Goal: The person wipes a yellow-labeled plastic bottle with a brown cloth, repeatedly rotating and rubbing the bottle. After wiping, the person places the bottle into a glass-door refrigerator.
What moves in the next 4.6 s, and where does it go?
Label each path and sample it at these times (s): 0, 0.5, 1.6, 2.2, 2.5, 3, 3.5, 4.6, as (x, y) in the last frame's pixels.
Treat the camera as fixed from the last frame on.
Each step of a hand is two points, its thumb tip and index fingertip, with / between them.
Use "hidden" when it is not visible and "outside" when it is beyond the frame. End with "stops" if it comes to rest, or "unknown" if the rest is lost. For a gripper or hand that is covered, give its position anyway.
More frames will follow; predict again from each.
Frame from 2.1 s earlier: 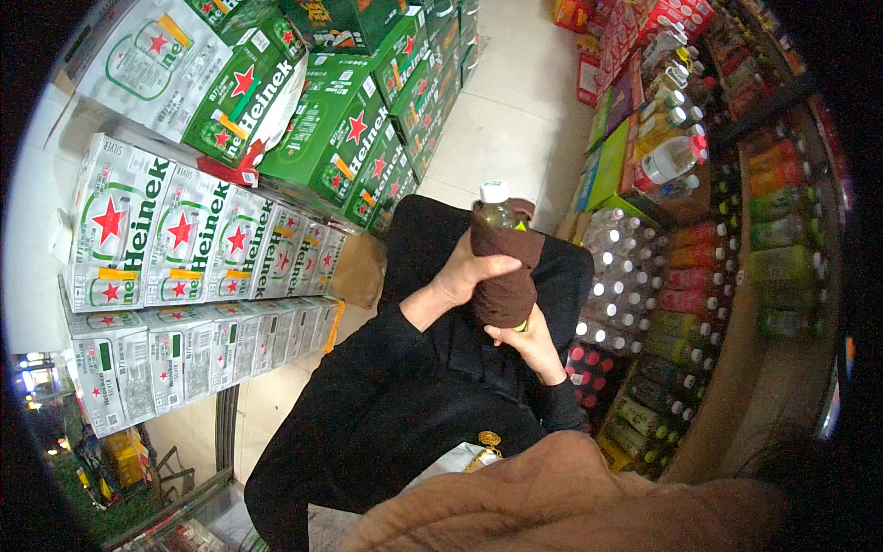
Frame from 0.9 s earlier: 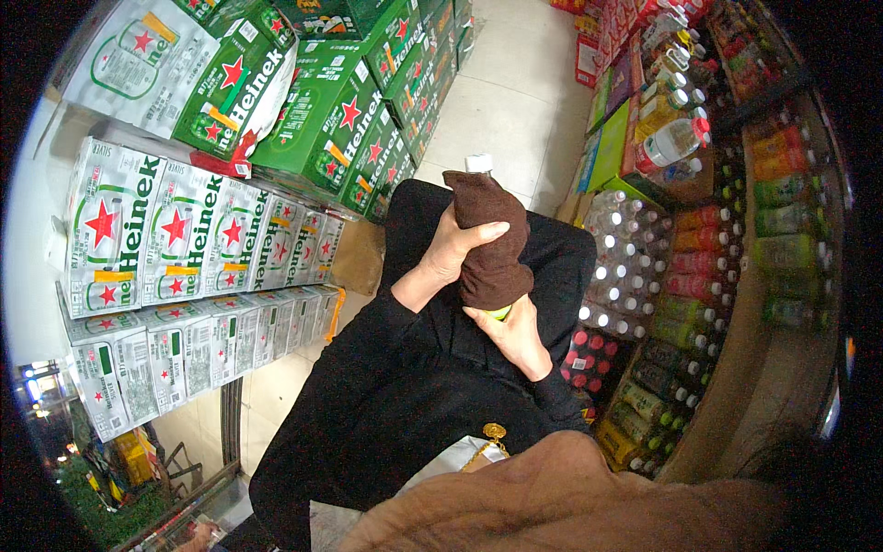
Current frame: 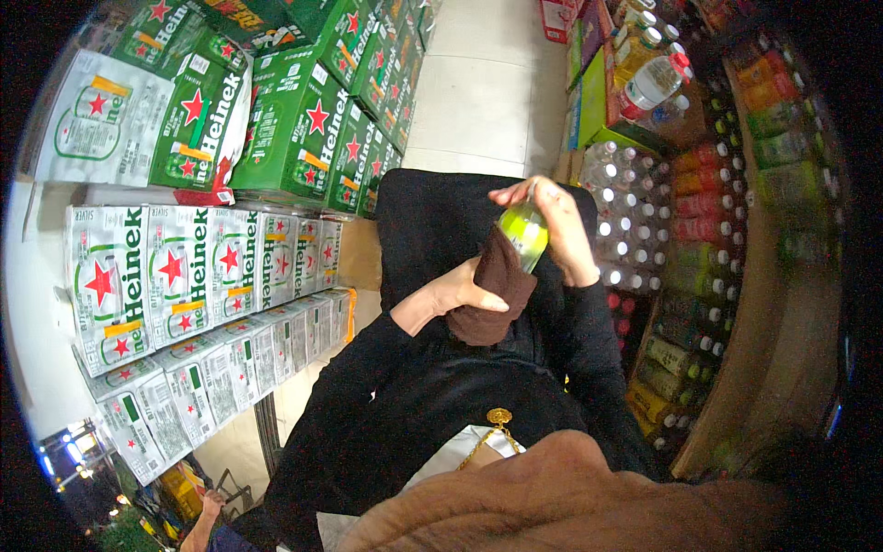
brown cloth: (493, 293) (491, 294) (509, 263) (506, 262) (506, 230) (483, 210) (478, 216) (529, 230)
yellow-green labeled plastic bottle: (508, 255) (506, 239) (802, 234) (806, 224) stops
yellow-green labeled plastic bottle: hidden hidden hidden (741, 462) (741, 462) (745, 446) (736, 456) (530, 237)
left hand: (503, 304)/(518, 262) (508, 281)/(511, 238) (513, 237)/(521, 229) (502, 229)/(514, 225) (497, 179)/(515, 184) (463, 163)/(487, 164) (442, 187)/(469, 191) (520, 240)/(494, 173)
right hand: (539, 180)/(515, 201) (527, 172)/(514, 188) (823, 209)/(825, 222) (770, 228)/(782, 217) (753, 268)/(769, 257) (707, 436)/(712, 445) (711, 436)/(717, 447) (500, 274)/(501, 242)

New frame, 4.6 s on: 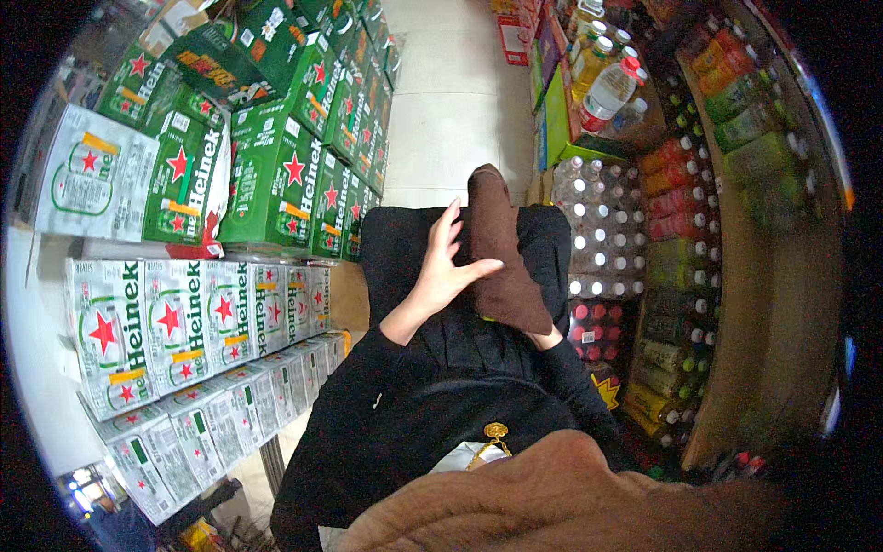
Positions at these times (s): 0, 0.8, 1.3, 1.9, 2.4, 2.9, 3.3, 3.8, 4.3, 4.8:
brown cloth: (499, 255) (471, 255) (465, 254) (438, 238) (459, 247) (429, 244) (454, 243) (440, 234) (450, 252) (452, 241)
yellow-green labeled plastic bottle: (497, 262) (436, 312) (475, 278) (471, 273) (475, 268) (450, 290) (445, 263) (413, 295) (408, 295) (398, 296)
left hand: (492, 266)/(460, 206) (442, 236)/(471, 214) (468, 244)/(453, 211) (400, 208)/(421, 193) (456, 253)/(461, 228) (395, 222)/(420, 209) (468, 267)/(468, 243) (432, 220)/(447, 203) (459, 248)/(463, 231) (473, 265)/(473, 242)
right hand: (480, 301)/(477, 270) (487, 334)/(463, 328) (465, 326)/(461, 287) (461, 338)/(461, 293) (467, 316)/(462, 289) (471, 338)/(452, 312) (465, 311)/(466, 282) (480, 331)/(471, 305) (483, 315)/(476, 297) (482, 294)/(473, 299)

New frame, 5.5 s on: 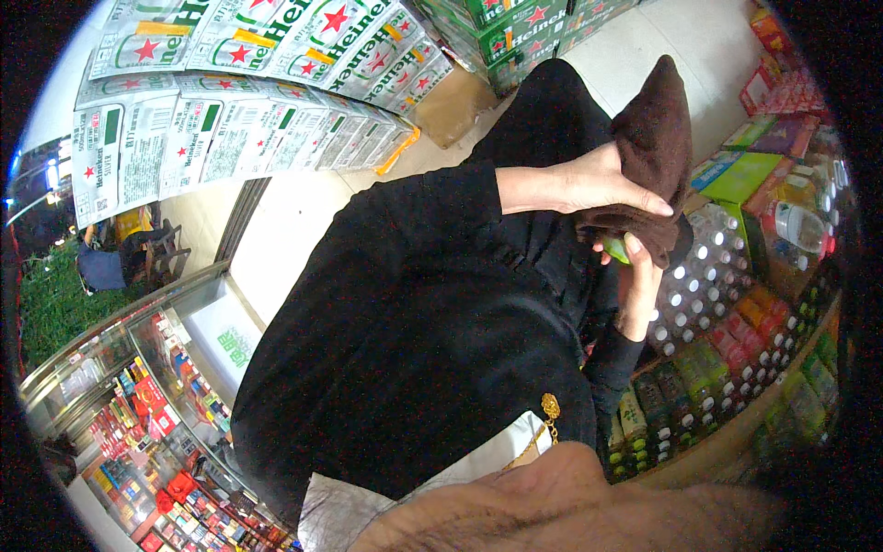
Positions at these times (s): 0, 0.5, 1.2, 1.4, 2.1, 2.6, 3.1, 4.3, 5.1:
brown cloth: (648, 159) (657, 172) (645, 158) (641, 164) (662, 178) (657, 160) (634, 147) (660, 121) (664, 170)
yellow-green labeled plastic bottle: (636, 193) (638, 209) (637, 186) (630, 186) (645, 207) (637, 213) (624, 190) hidden (634, 209)
left hand: (666, 212)/(673, 186) (670, 214)/(679, 187) (649, 205)/(654, 173) (650, 188)/(657, 160) (667, 226)/(674, 200) (684, 190)/(684, 165) (664, 160)/(661, 134) (667, 191)/(665, 148) (674, 132)/(690, 147)
right hand: (627, 240)/(627, 218) (622, 252)/(630, 227) (599, 229)/(627, 207) (593, 226)/(629, 209) (638, 242)/(627, 219) (616, 243)/(629, 221) (592, 213)/(633, 193) (582, 219)/(615, 192) (604, 247)/(604, 213)

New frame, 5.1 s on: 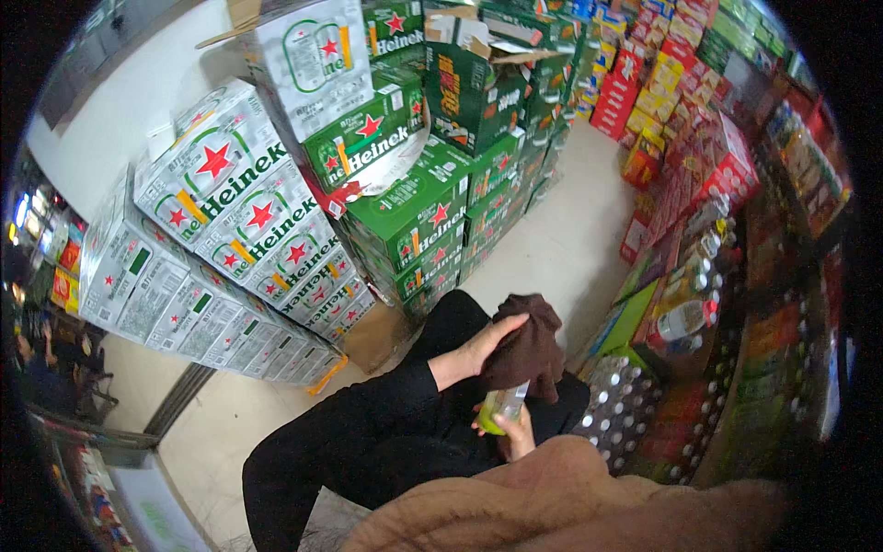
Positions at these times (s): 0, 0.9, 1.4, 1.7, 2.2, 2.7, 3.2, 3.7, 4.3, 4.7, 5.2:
brown cloth: (526, 345) (518, 337) (514, 342) (511, 336) (515, 351) (512, 356) (511, 363) (492, 350) (496, 355) (485, 350) (497, 363)
yellow-green labeled plastic bottle: (512, 379) (507, 376) (506, 371) (502, 379) (512, 367) (504, 393) (507, 401) (492, 389) (492, 395) (485, 388) (487, 398)
left hand: (525, 317)/(543, 321) (520, 323)/(534, 317) (521, 330)/(529, 319) (512, 315)/(529, 317) (524, 367)/(528, 346) (516, 339)/(528, 337) (525, 346)/(530, 346) (508, 331)/(514, 334) (515, 354)/(519, 343) (492, 335)/(507, 336) (500, 350)/(519, 352)
right hand: (496, 413)/(494, 392) (486, 415)/(496, 392) (481, 410)/(505, 385) (498, 420)/(491, 392) (485, 406)/(507, 386) (502, 432)/(487, 413) (515, 432)/(487, 429) (506, 415)/(481, 421) (490, 417)/(486, 413) (477, 417)/(484, 402) (488, 422)/(474, 407)

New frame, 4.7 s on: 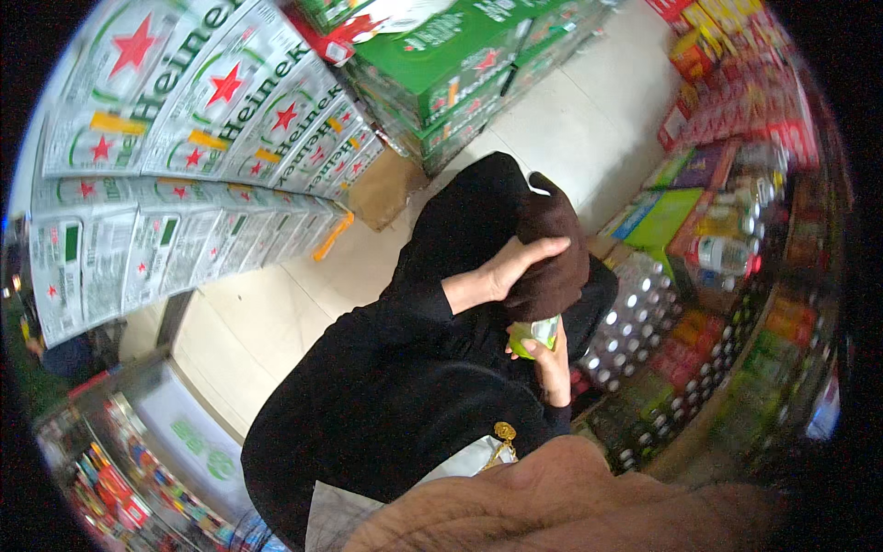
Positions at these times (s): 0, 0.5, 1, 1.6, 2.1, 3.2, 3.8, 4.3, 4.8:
brown cloth: (546, 255) (556, 270) (551, 262) (550, 257) (552, 268) (553, 253) (546, 242) (541, 247) (565, 249)
yellow-green labeled plastic bottle: (539, 301) (541, 313) (533, 306) (536, 287) (531, 304) (545, 276) (534, 277) (535, 276) (547, 289)
left hand: (560, 243)/(572, 241) (565, 260)/(578, 258) (560, 239)/(566, 240) (556, 250)/(561, 243) (552, 261)/(560, 256) (558, 287)/(561, 255) (550, 244)/(555, 227) (549, 249)/(554, 238) (568, 238)/(578, 238)
right hand: (528, 337)/(532, 309) (541, 347)/(522, 318) (507, 345)/(525, 312) (505, 332)/(535, 297) (511, 338)/(515, 294) (510, 322)/(533, 289) (500, 321)/(535, 290) (503, 323)/(533, 295) (524, 326)/(527, 293)

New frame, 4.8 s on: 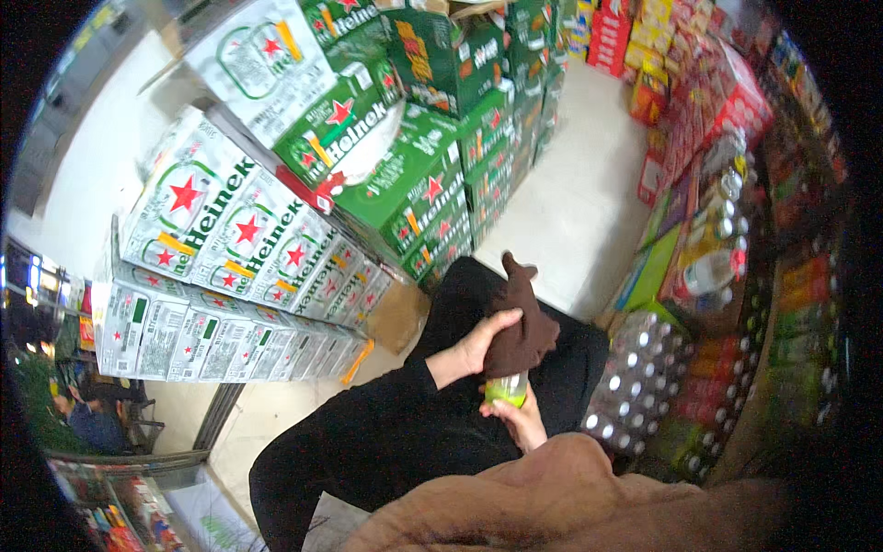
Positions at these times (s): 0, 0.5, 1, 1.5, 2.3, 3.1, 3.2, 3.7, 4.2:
brown cloth: (519, 324) (517, 330) (517, 307) (511, 296) (550, 335) (527, 334) (527, 342) (506, 363) (531, 407)
yellow-green labeled plastic bottle: (510, 363) (518, 357) (518, 350) (521, 338) (543, 372) (521, 353) (520, 358) (535, 360) (547, 401)
left hand: (515, 313)/(532, 313) (530, 353)/(532, 339) (527, 313)/(525, 295) (523, 313)/(525, 320) (554, 323)/(567, 310) (528, 365)/(536, 339) (528, 376)/(540, 344) (519, 397)/(527, 370) (542, 406)/(560, 392)
right hand: (494, 398)/(499, 372) (492, 390)/(506, 375) (489, 382)/(526, 356) (497, 376)/(529, 349) (513, 415)/(552, 393) (537, 387)/(543, 375) (552, 370)/(572, 346) (491, 387)/(495, 377) (582, 379)/(576, 351)

